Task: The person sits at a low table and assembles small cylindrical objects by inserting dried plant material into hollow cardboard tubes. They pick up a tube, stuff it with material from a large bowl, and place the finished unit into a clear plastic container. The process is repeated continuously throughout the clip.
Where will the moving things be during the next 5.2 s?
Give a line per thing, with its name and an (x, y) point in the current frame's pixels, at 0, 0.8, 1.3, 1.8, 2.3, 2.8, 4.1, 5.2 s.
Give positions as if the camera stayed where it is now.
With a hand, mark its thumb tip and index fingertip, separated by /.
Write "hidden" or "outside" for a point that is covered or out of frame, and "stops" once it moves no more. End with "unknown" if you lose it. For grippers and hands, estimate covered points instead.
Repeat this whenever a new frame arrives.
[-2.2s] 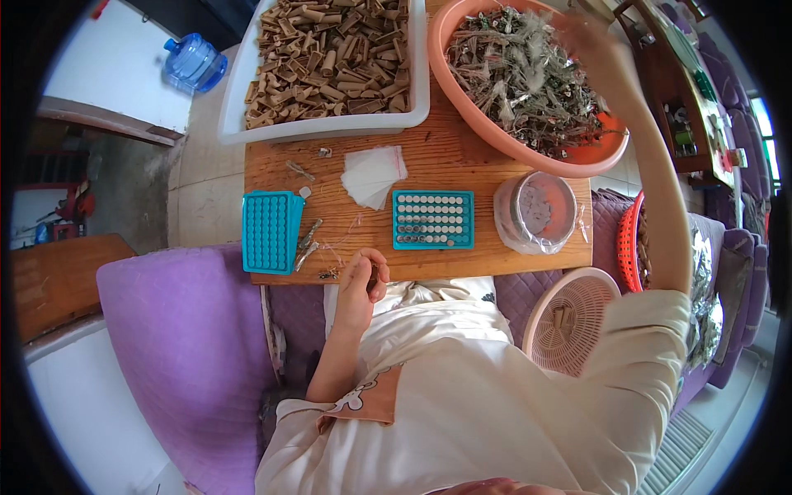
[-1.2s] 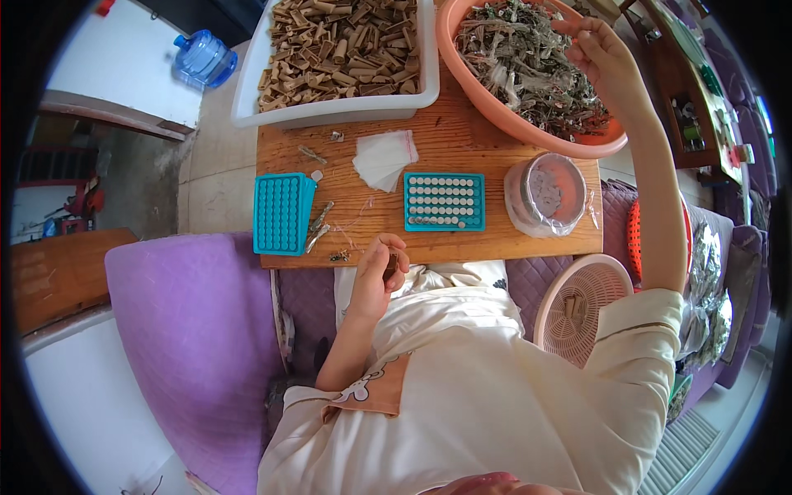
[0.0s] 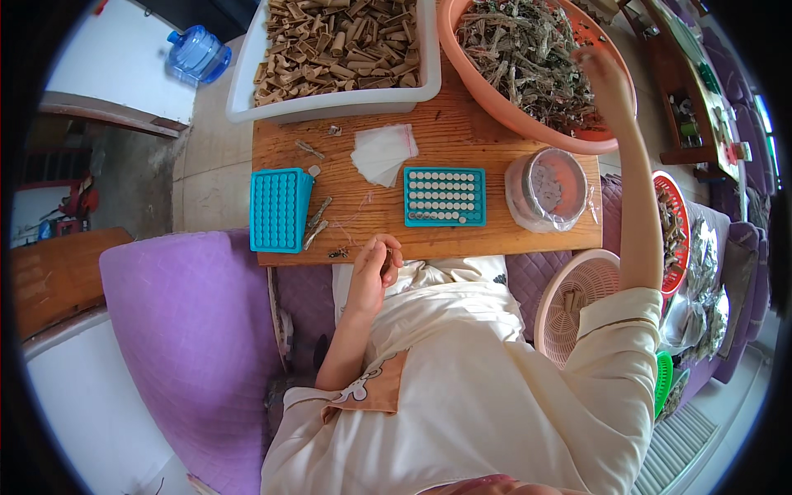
brown half-tube shell: (386, 262) (391, 260) (396, 220) (394, 233) (397, 224) (397, 219) (424, 233) (424, 232)
LED wire string with circuit board: hidden (568, 49) (445, 192) (406, 234) (401, 229) (400, 220) (426, 237) (423, 230)
left hand: (378, 242)/(394, 246) (379, 241)/(399, 246) (389, 225)/(396, 200) (403, 251)/(389, 210) (401, 243)/(398, 202) (390, 224)/(398, 198) (427, 238)/(426, 216) (424, 234)/(427, 214)
right hand: (584, 62)/(580, 58) (600, 32)/(589, 29) (454, 173)/(450, 163) (416, 237)/(423, 228) (419, 246)/(414, 234) (426, 240)/(417, 221) (430, 244)/(432, 232) (435, 242)/(438, 234)

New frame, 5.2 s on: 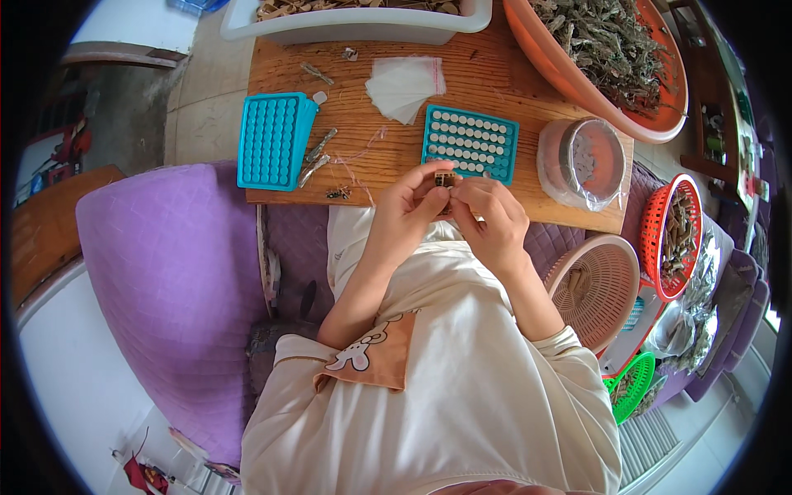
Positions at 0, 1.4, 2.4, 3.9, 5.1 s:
brown half-tube shell: (445, 183) (452, 200) (447, 196) (411, 174) (400, 157)
LED wire string with circuit board: (444, 181) (453, 198) (447, 195) (411, 171) (397, 153)
left hand: (446, 186)/(451, 163) (453, 206)/(461, 185) (451, 201)/(459, 186) (415, 177)/(424, 159) (381, 161)/(382, 121)
right hand: (456, 196)/(464, 189) (471, 203)/(481, 199) (509, 156)/(513, 148) outside (474, 116)/(478, 95)

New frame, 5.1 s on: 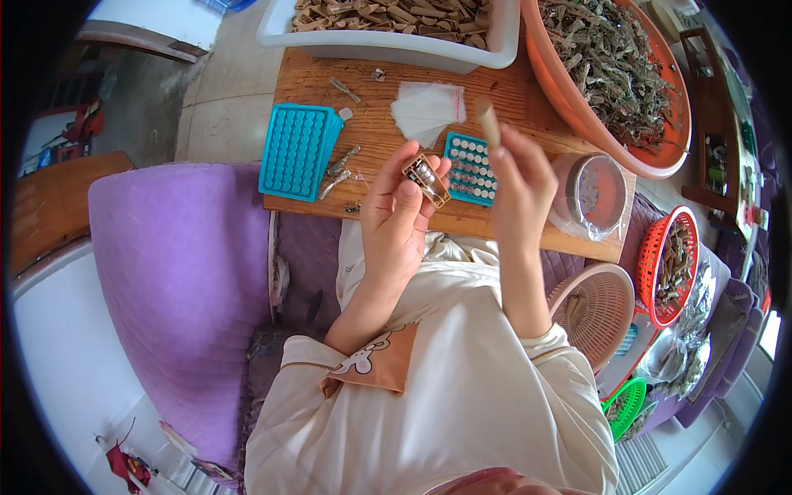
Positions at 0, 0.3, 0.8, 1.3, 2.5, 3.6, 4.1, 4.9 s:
brown half-tube shell: (426, 181) (438, 192) (468, 197) (478, 237) (458, 190) (482, 210) (490, 213) (498, 227)
brown half-tube cover: (489, 126) (468, 192) (481, 199) (480, 228) (462, 187) (485, 210) (494, 213) (500, 227)
LED wire string with circuit board: (423, 177) (439, 193) (435, 206) (431, 218) (483, 186) hidden (518, 234) hidden
left hand: (409, 183)/(412, 145) (435, 206)/(432, 161) (474, 213)/(471, 172) (485, 251)/(493, 205) (436, 178)/(465, 163) (461, 190)/(497, 186) (468, 188)/(503, 194) (492, 206)/(512, 199)
right hand: (494, 147)/(499, 128) (472, 216)/(480, 192) (472, 222)/(486, 201) (460, 254)/(471, 224) (587, 186)/(586, 178) (620, 189)/(616, 174) (524, 203)/(527, 199) (521, 212)/(526, 211)

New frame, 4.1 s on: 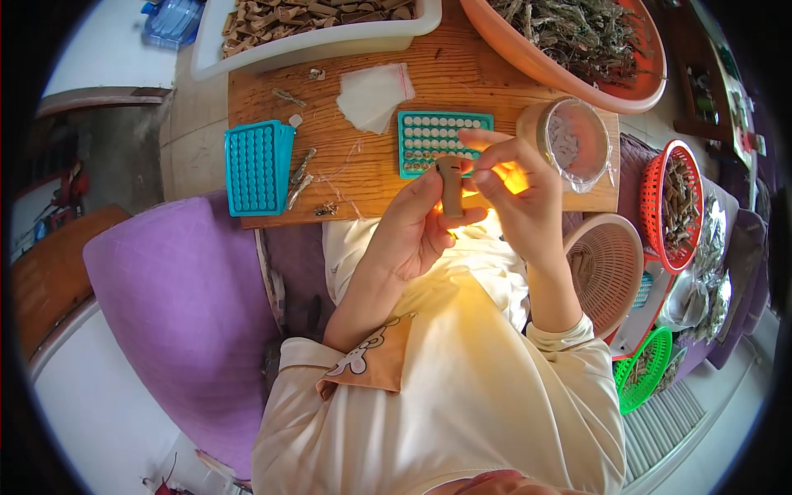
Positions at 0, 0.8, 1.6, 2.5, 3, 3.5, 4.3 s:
brown half-tube shell: (449, 188) (460, 202) (448, 193) (449, 225) (450, 249) hidden hidden
brown half-tube cover: (453, 187) (462, 200) (452, 193) (452, 221) (452, 242) hidden hidden
LED wire string with circuit board: (485, 204) hidden hidden hidden (412, 178) hidden hidden
left hand: (418, 167)/(462, 164) (445, 181)/(472, 168) (440, 177)/(459, 162) (476, 243)/(456, 220) (485, 265)/(474, 190) (425, 98)/(411, 73) outside
right hand: (479, 170)/(481, 165) (480, 180)/(484, 178) (472, 175)/(466, 168) (486, 190)/(437, 194) (433, 261)/(418, 238) (615, 237)/(617, 231) (616, 244)/(616, 233)

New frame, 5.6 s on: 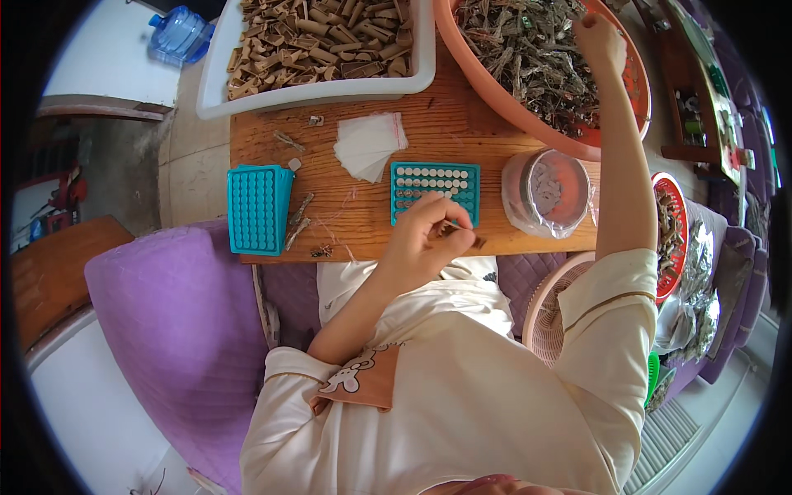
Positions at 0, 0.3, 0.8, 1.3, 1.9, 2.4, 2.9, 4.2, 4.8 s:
brown half-tube shell: (460, 234) (428, 229) (418, 234) (403, 220) (388, 257) (394, 247) (449, 172) (441, 246) (422, 228)
LED wire string with circuit board: hidden (643, 32) (622, 85) (457, 200) (436, 279) (440, 280) (453, 270) (449, 254) (419, 223)
LED wire string with green circuit board: hidden hidden hidden (398, 153) (410, 221) (418, 202) (468, 154) (457, 185) (457, 185)
left hand: (467, 229)/(460, 226) (435, 223)/(437, 213) (437, 230)/(439, 216) (459, 216)/(447, 174) (432, 251)/(422, 239) (424, 225)/(412, 220) (474, 171)/(467, 174) (444, 269)/(454, 217) (413, 226)/(428, 204)
right hand: (576, 20)/(585, 15) outside (595, 54)/(587, 47) (459, 217)/(456, 183) (466, 274)/(446, 258) (443, 284)/(445, 271) (454, 279)/(447, 257) (451, 264)/(459, 256) (448, 246)/(454, 228)

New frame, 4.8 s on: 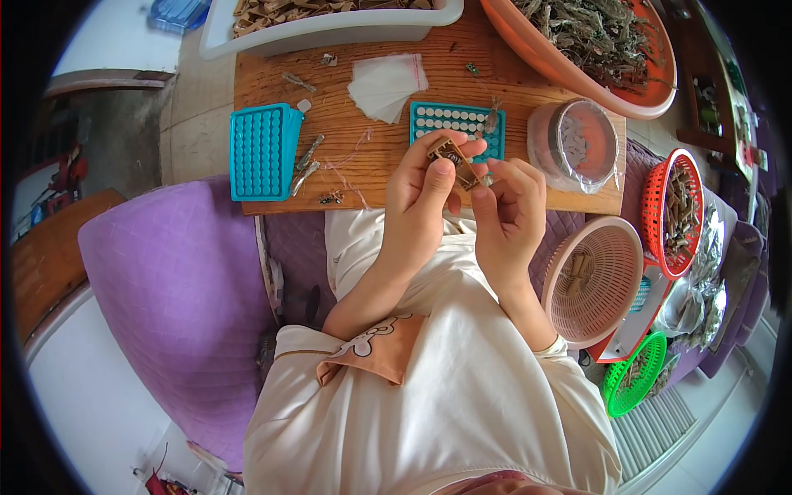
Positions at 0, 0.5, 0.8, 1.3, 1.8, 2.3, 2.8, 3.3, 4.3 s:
brown half-tube shell: (453, 162) (457, 162) (466, 180) (436, 175) (441, 183) (451, 189) stops
LED wire string with circuit board: (449, 156) (453, 156) (467, 177) (432, 168) (439, 175) (448, 182) (455, 185) stops
LED wire string with green circuit board: (491, 120) (491, 120) (491, 120) (499, 109) (511, 100) stops
silver button battery: hidden hidden hidden hidden hidden (478, 201) (462, 190) hidden hidden
left hand: (444, 156)/(459, 137) (445, 155)/(460, 134) (472, 184)/(476, 161) (429, 165)/(436, 146) (440, 178)/(446, 152) (454, 197)/(454, 158) (459, 196)/(464, 167) (452, 191)/(462, 173) (463, 194)/(467, 173)
right hand: (479, 187)/(488, 166) (479, 187)/(489, 142) (471, 183)/(477, 158) (498, 136)/(494, 117) (493, 130)/(504, 109) (473, 198)/(484, 198) (470, 191)/(475, 186) (503, 125)/(504, 112) (469, 196)/(475, 191)

